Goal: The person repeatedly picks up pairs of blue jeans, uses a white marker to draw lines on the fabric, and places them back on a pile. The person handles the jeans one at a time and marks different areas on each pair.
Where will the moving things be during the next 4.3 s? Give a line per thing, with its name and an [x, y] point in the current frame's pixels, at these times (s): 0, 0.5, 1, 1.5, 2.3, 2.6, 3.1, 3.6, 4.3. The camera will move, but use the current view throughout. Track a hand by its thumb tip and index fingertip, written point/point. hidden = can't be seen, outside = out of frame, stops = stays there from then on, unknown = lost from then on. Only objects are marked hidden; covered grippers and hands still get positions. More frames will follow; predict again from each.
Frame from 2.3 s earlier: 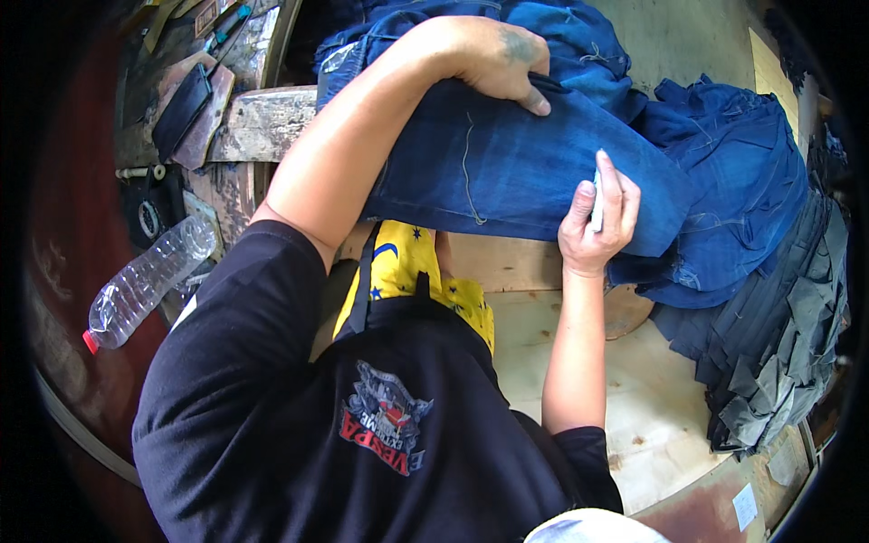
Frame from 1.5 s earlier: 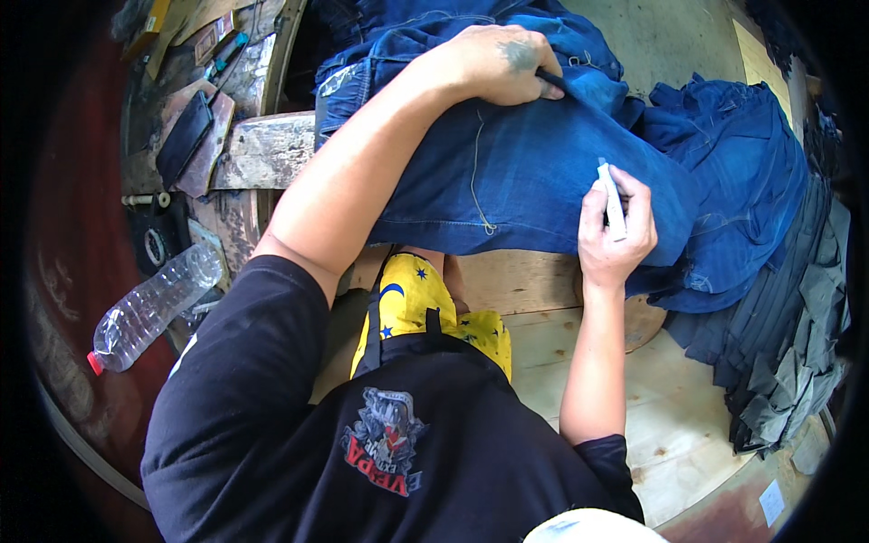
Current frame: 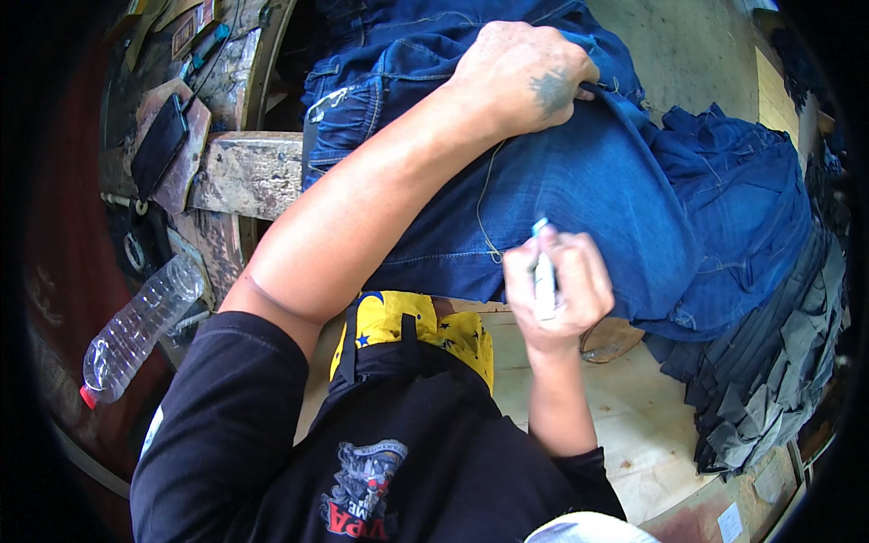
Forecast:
blue jeans: [523, 190] [512, 184] [513, 182] [516, 186] [516, 185] [513, 186] [515, 188] [552, 211] [546, 175]
white marker-like blade tool: [545, 271] [549, 232] [558, 232] [559, 249] [551, 268] [550, 256] [554, 264] [594, 304] [550, 243]
left hand: [562, 86]/[583, 75] [580, 91]/[569, 84] [584, 91]/[575, 83] [584, 90]/[575, 81] [587, 89]/[578, 79] [580, 90]/[570, 83] [578, 89]/[568, 81] [589, 125]/[591, 109] [505, 218]/[502, 214]
right hand: [538, 237]/[545, 241] [546, 203]/[551, 201] [553, 203]/[559, 199] [554, 219]/[560, 217] [549, 235]/[554, 240] [551, 225]/[555, 223] [551, 229]/[558, 233] [628, 277]/[579, 268] [543, 232]/[545, 226]

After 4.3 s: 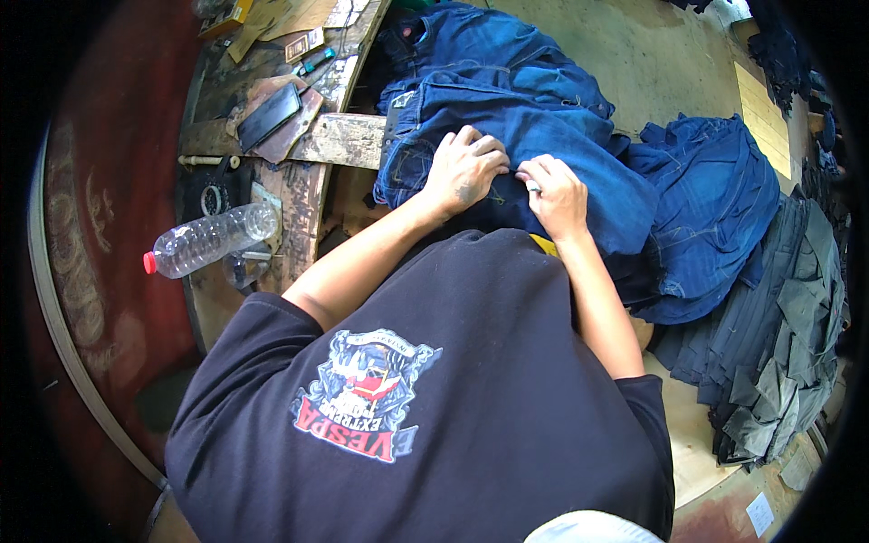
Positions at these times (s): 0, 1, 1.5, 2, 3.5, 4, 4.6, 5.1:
blue jeans: [523, 143] [521, 163] [522, 166] [531, 171] [529, 189] stops
white marker-like blade tool: [531, 185] [587, 202] [587, 208] [580, 210] [576, 233] [573, 234] [574, 239] [585, 247]
left hand: [501, 171]/[499, 169] [519, 197]/[515, 205] [532, 209]/[526, 209] [529, 215]/[522, 217] [502, 228]/[502, 227] [491, 218]/[495, 227] [502, 227]/[503, 232] [504, 185]/[484, 162]
right hand: [526, 179]/[526, 173] [564, 188]/[568, 210] [564, 192]/[566, 216] [551, 201]/[557, 221] [551, 219]/[554, 237] [549, 222]/[551, 239] [551, 226]/[553, 246] [564, 228]/[564, 249]

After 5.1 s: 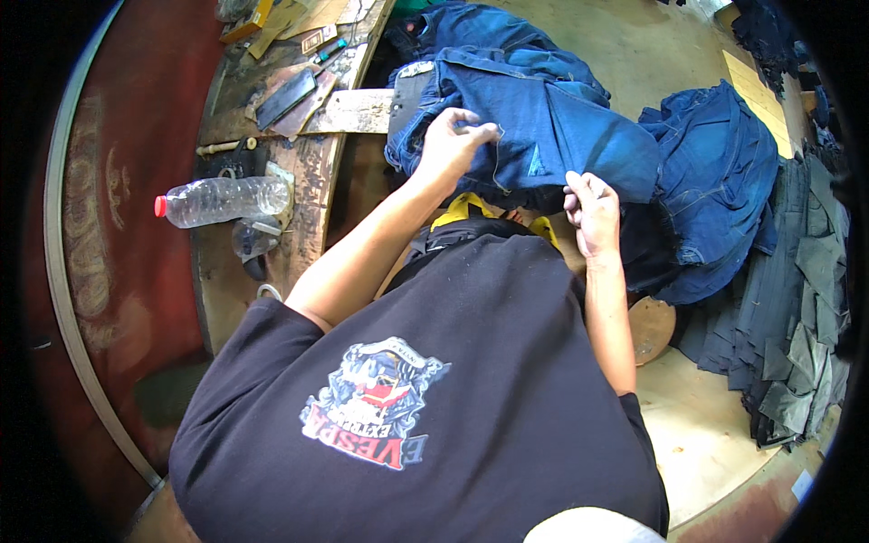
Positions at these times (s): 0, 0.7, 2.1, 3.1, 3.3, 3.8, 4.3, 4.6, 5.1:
blue jeans: [530, 133] [520, 126] [518, 131] [531, 136] [517, 131] [622, 175] [543, 144] [480, 124] [503, 128]
white marker-like blade tool: [593, 189] [587, 195] [583, 178] [680, 194] [663, 148] [674, 274] [671, 238] [667, 210] [652, 149]
left hand: [506, 134]/[486, 118] [511, 152]/[490, 133] [519, 206]/[533, 178] [438, 96]/[435, 92] [447, 70]/[423, 78] [629, 167]/[621, 164] [410, 102]/[386, 102] [341, 122]/[308, 119] [446, 104]/[436, 72]
right hand: [569, 173]/[572, 194] [563, 180]/[566, 198] [589, 160]/[569, 166] [667, 167]/[663, 184] [652, 134]/[664, 142] [672, 263]/[673, 275] [666, 187]/[666, 196] [620, 123]/[631, 130] [645, 135]/[653, 142]

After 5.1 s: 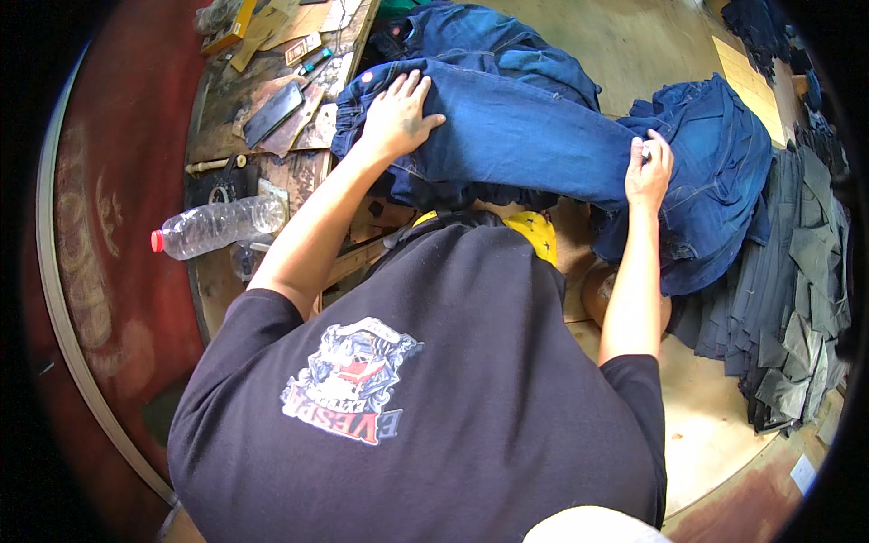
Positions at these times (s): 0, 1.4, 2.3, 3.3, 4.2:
blue jeans: [496, 136] [522, 148] stops
white marker-like blade tool: [645, 152] [585, 152] [565, 182] [574, 156] [584, 151]
left hand: [437, 112]/[424, 79] [586, 118]/[581, 103] [581, 101]/[586, 93] [586, 104]/[577, 96] [588, 103]/[578, 95]
right hand: [639, 138]/[646, 144] [581, 142]/[585, 137] [564, 171]/[566, 167] [572, 144]/[574, 138] [578, 140]/[582, 133]

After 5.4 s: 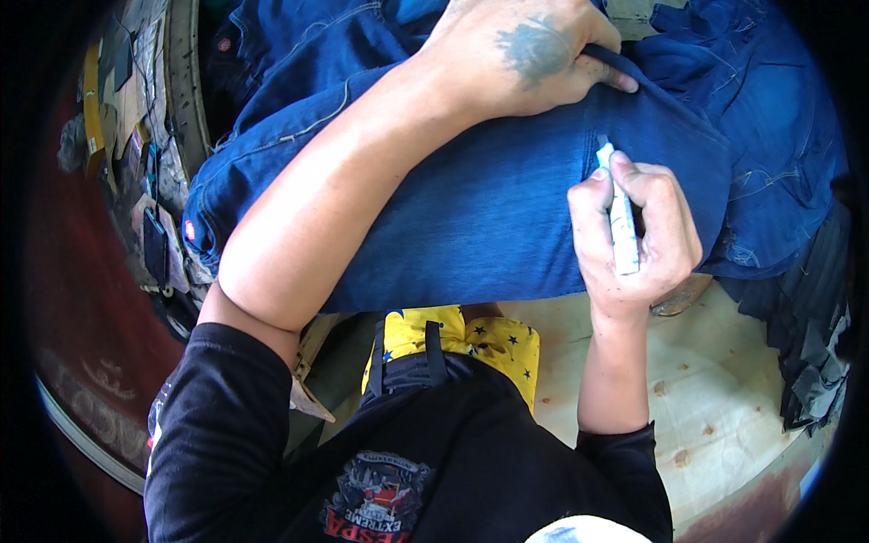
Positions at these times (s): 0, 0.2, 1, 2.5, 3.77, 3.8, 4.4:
blue jeans: [468, 204] [472, 206] [488, 202] [384, 228] [445, 224] stops
white marker-like blade tool: [619, 210] [611, 229] [619, 234] [654, 210] [676, 245] [673, 246] [660, 257]
left hand: [618, 83]/[592, 59] [622, 85]/[595, 63] [619, 88]/[595, 69] [541, 210]/[538, 193] [557, 244]/[561, 269] [555, 246]/[559, 269] [565, 255]/[566, 269]
right hand: [610, 165]/[619, 170] [601, 189]/[609, 195] [607, 185]/[615, 183] [645, 200]/[645, 201] [626, 231]/[644, 264] [626, 233]/[645, 265] [619, 249]/[637, 273]

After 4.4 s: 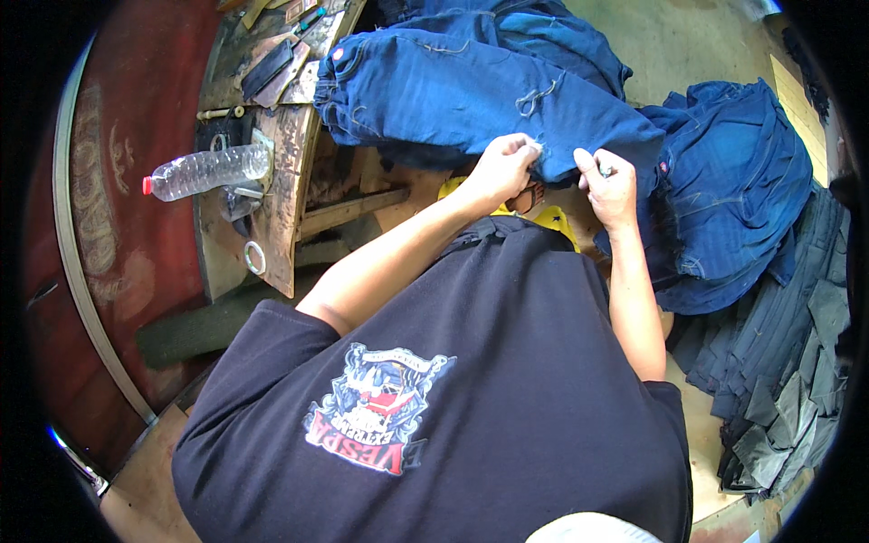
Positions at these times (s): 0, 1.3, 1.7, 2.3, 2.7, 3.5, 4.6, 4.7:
blue jeans: [486, 103] [488, 101] [485, 101] [493, 85] [488, 104] [486, 108] [438, 81] [435, 78]
white marker-like blade tool: [604, 168] [604, 170] [610, 169] [625, 164] [663, 178] [450, 127] [446, 102] [442, 108]
left hand: [545, 148]/[544, 161] [530, 141]/[536, 155] [542, 149]/[546, 160] [514, 100]/[518, 105] [388, 90]/[389, 64] [498, 69]/[481, 53] [464, 59]/[477, 49] [458, 57]/[474, 47]
right hand: [577, 151]/[589, 183] [574, 155]/[587, 185] [581, 153]/[592, 185] [598, 147]/[598, 172] [655, 163]/[658, 175] [440, 117]/[446, 108] [454, 90]/[452, 86] [452, 93]/[449, 89]

